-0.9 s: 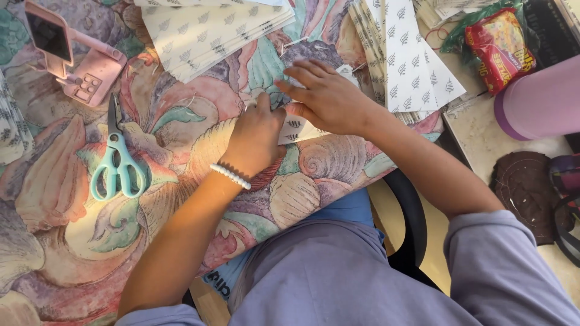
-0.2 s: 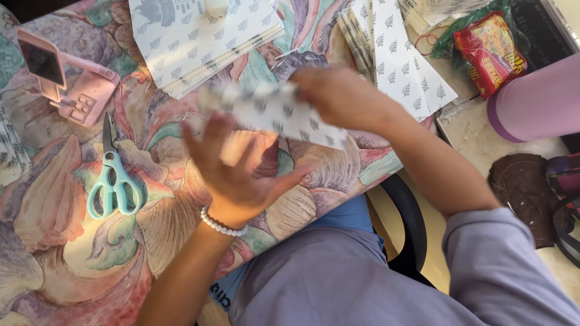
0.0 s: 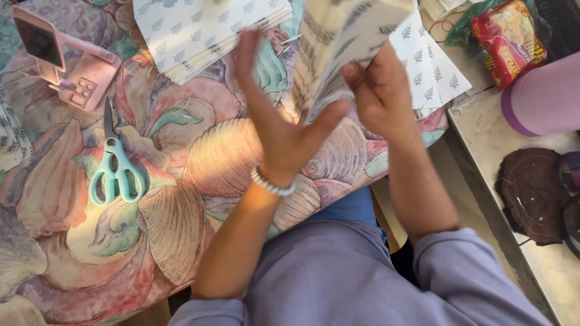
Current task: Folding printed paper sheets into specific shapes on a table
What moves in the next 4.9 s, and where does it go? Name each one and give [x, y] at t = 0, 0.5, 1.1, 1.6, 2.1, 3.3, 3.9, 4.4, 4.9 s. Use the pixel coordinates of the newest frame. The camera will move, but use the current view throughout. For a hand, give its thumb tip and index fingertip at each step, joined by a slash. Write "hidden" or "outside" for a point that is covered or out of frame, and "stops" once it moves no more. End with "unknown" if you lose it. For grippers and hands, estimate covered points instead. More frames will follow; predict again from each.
stack of folded leaf-print papers: [340, 50] [328, 57] [341, 57] [347, 53] [346, 80] stops
folded leaf-print paper sheet: hidden hidden hidden hidden [272, 91] [244, 160] [238, 157] [242, 156] [234, 162]
left hand: [342, 104]/[246, 34] [345, 64]/[317, 53] [354, 66]/[329, 64] [340, 62]/[322, 66] [227, 74]/[206, 34] [202, 190]/[203, 181] [199, 203]/[213, 194] [192, 198]/[213, 190] [196, 200]/[214, 189]
right hand: [349, 63]/[343, 53] [353, 76]/[356, 39] [327, 99]/[341, 64] [336, 102]/[344, 81] [306, 129]/[305, 126] [258, 187]/[260, 183] [280, 166]/[280, 171] [279, 164]/[275, 171] [236, 155]/[247, 146]

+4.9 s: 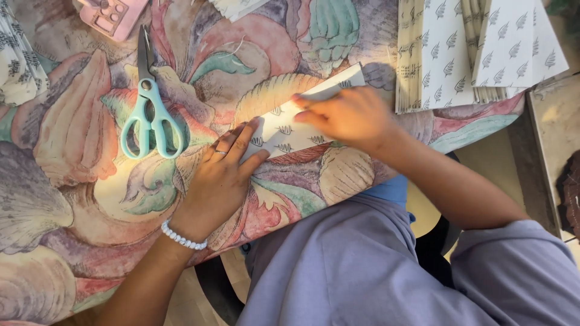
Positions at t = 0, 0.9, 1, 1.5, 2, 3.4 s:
folded leaf-print paper sheet: [290, 125] [295, 122] [295, 124] [296, 120] [289, 126] [309, 122]
teal-handled scissors: [150, 104] [150, 104] [150, 104] [150, 104] [107, 115] [98, 118]
left hand: [244, 163]/[264, 153] [253, 193]/[260, 161] [256, 193]/[259, 163] [248, 184]/[252, 154] [121, 153]/[96, 115] [264, 158]/[262, 137]
right hand: [297, 117]/[302, 107] [355, 136]/[350, 139] [353, 132]/[306, 128] [375, 91]/[340, 71] [369, 93]/[335, 74] outside

